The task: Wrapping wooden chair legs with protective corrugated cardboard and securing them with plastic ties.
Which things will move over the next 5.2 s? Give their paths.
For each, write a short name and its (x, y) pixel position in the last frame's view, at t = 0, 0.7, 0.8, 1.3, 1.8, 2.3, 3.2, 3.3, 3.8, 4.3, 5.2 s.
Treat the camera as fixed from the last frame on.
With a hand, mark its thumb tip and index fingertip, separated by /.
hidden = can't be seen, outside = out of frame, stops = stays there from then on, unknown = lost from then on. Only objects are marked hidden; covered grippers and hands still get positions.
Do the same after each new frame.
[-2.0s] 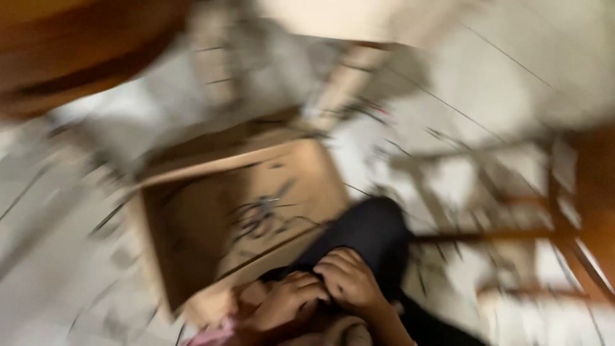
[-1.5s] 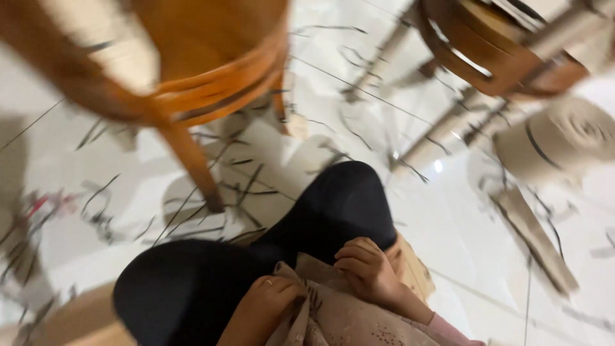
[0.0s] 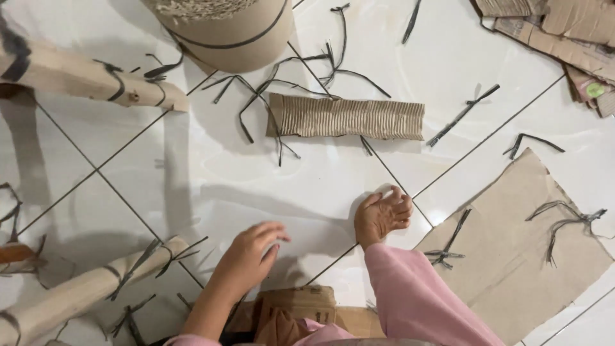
corrugated cardboard strip: (346, 118) (358, 120) (360, 122) (368, 131) (312, 221) outside outside outside outside outside outside
black plastic tie: (272, 120) (272, 120) (293, 132) (278, 150) outside outside outside outside outside outside outside
left hand: (277, 245)/(289, 240) (300, 151)/(288, 103) (298, 154)/(285, 123) (286, 185)/(273, 166) (219, 334)/(194, 317) outside outside outside outside outside outside
right hand: (377, 195)/(394, 188) (369, 203)/(390, 189) (369, 204)/(389, 190) (371, 197)/(391, 185) (380, 189)/(406, 172) (245, 288)/(238, 276) outside outside outside outside outside

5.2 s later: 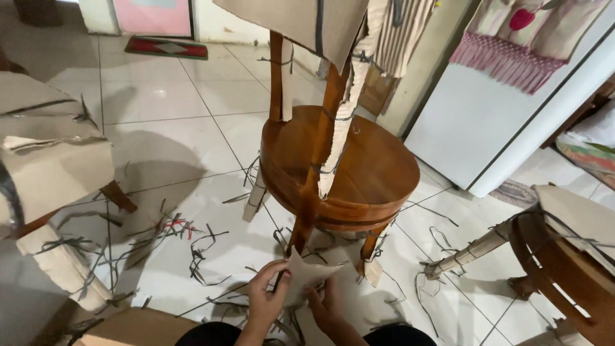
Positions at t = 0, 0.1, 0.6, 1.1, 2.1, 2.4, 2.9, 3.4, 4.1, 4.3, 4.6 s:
corrugated cardboard strip: (309, 275) (310, 266) (303, 257) (293, 261) (298, 245) (297, 251) (299, 254) (301, 256) (304, 259) (303, 257) (300, 250)
black plastic tie: (277, 281) (280, 269) (282, 255) (287, 243) (296, 250) (299, 255) (308, 262) (313, 257) (318, 254) (282, 238) (273, 234)
left hand: (287, 270)/(291, 264) (287, 260)/(291, 255) (287, 246)/(293, 243) (283, 262)/(289, 257) (302, 266)/(304, 273) (305, 267)/(307, 276) (304, 256)/(293, 246) (307, 253)/(287, 238) (300, 232)/(300, 217) (301, 238)/(293, 221) (301, 236)/(284, 219)
right hand: (309, 285)/(314, 273) (307, 278)/(312, 268) (303, 269)/(307, 257) (301, 266)/(305, 265) (303, 252)/(304, 249) (306, 262)/(311, 257) (318, 269)/(320, 273) (323, 255)/(323, 256) (323, 265)/(313, 257) (323, 262)/(316, 260) (327, 247)/(329, 259)

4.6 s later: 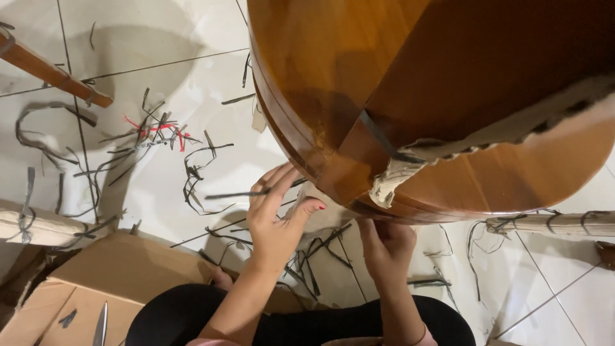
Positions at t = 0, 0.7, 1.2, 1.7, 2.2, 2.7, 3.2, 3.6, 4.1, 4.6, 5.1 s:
corrugated cardboard strip: (322, 211) (306, 219) (306, 219) (323, 201) (322, 198) (327, 199) (325, 209) stops
black plastic tie: (279, 188) (324, 219) (327, 219) (352, 220) (350, 226) (341, 216) (341, 207) (328, 220) (328, 228) (329, 213) (329, 211)
left hand: (324, 201)/(298, 170) (352, 265)/(352, 272) (372, 288)/(361, 297) (341, 228)/(342, 221) (347, 224)/(349, 220) (328, 221)/(344, 224) (332, 217)/(330, 202) (303, 213)/(308, 215) (319, 240)/(317, 238) (288, 205)/(301, 222) (325, 218)/(314, 202)
right hand: (366, 214)/(364, 234) (345, 222)/(352, 229) (339, 235)/(343, 222) (359, 230)/(351, 230) (337, 260)/(350, 275) (344, 242)/(352, 235) (336, 234)/(333, 227) (347, 228)/(338, 228) (343, 227)/(343, 226) (365, 230)/(352, 244) (341, 218)/(342, 224)

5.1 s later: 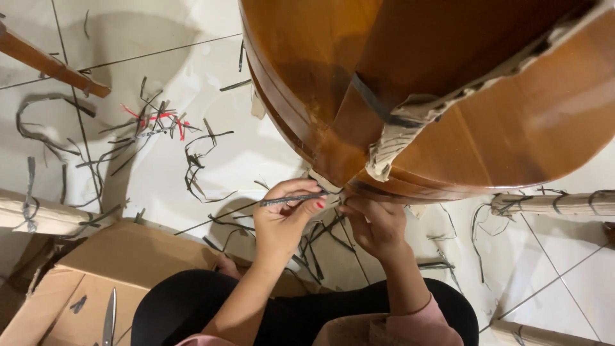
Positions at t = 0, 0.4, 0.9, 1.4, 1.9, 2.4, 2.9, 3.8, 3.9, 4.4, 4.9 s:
corrugated cardboard strip: (322, 190) (322, 190) (322, 190) (322, 190) (322, 190) (322, 190) (322, 190) (322, 190) (325, 204) (319, 205) (333, 194)
black plastic tie: (329, 194) (339, 194) (333, 200) (335, 189) (328, 191) (330, 195) (330, 198) (346, 172) stops
left hand: (325, 201)/(314, 186) (333, 198)/(339, 197) (334, 204)/(336, 209) (335, 198)/(330, 190) (319, 202)/(322, 200) (320, 201)/(318, 198) (321, 204)/(318, 201) (304, 197)/(293, 195) (312, 209)/(295, 181) (309, 208)/(296, 172) (324, 197)/(311, 167)
right hand: (341, 200)/(342, 206) (347, 213)/(350, 219) (332, 224)/(332, 219) (338, 205)/(330, 209) (343, 197)/(328, 198) (333, 210)/(329, 208) (330, 212)/(330, 207) (371, 196)/(373, 198) (369, 212)/(374, 213) (436, 204)/(436, 209) (441, 187)/(440, 193)

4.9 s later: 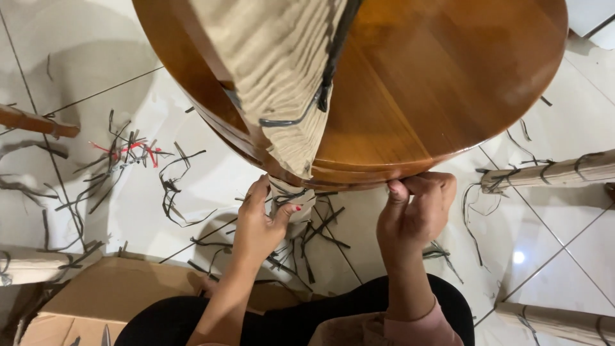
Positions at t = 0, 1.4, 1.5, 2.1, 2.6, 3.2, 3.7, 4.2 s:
corrugated cardboard strip: (291, 204) (295, 192) stops
black plastic tie: hidden (320, 228) (320, 228) (316, 238) (317, 234) (317, 218) (322, 210) (319, 235)
left hand: (293, 206)/(274, 177) (271, 245)/(262, 224) (272, 245)/(262, 225) (289, 250)/(289, 225) (308, 237)/(313, 247) (300, 233)/(303, 227) (326, 234)/(316, 241) (313, 227)/(305, 241)
right hand: (393, 183)/(397, 188) (328, 244)/(325, 227) (328, 240)/(327, 229) (339, 251)/(331, 255) (336, 225)/(336, 234) (331, 210)/(331, 215) (329, 200)/(327, 202) (333, 243)/(325, 245)

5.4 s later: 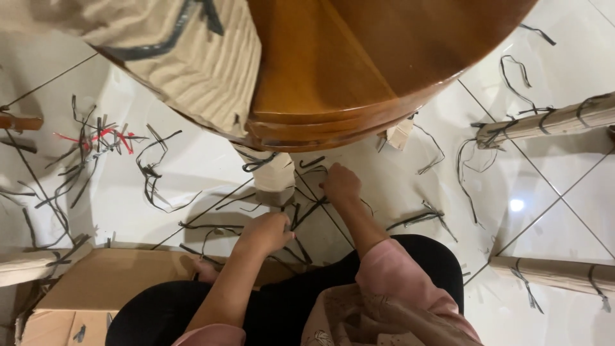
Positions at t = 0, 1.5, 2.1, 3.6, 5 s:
black plastic tie: (309, 207) (307, 197) (306, 178) (287, 179) (287, 184)
left hand: (291, 233)/(285, 226) (289, 201)/(289, 202) (259, 198)/(258, 197) (269, 193)/(270, 187) (258, 183)/(258, 179)
right hand: (323, 183)/(334, 180) (321, 195)/(318, 190) (350, 170)/(354, 176) (310, 159)/(311, 166) (358, 150)/(363, 167)

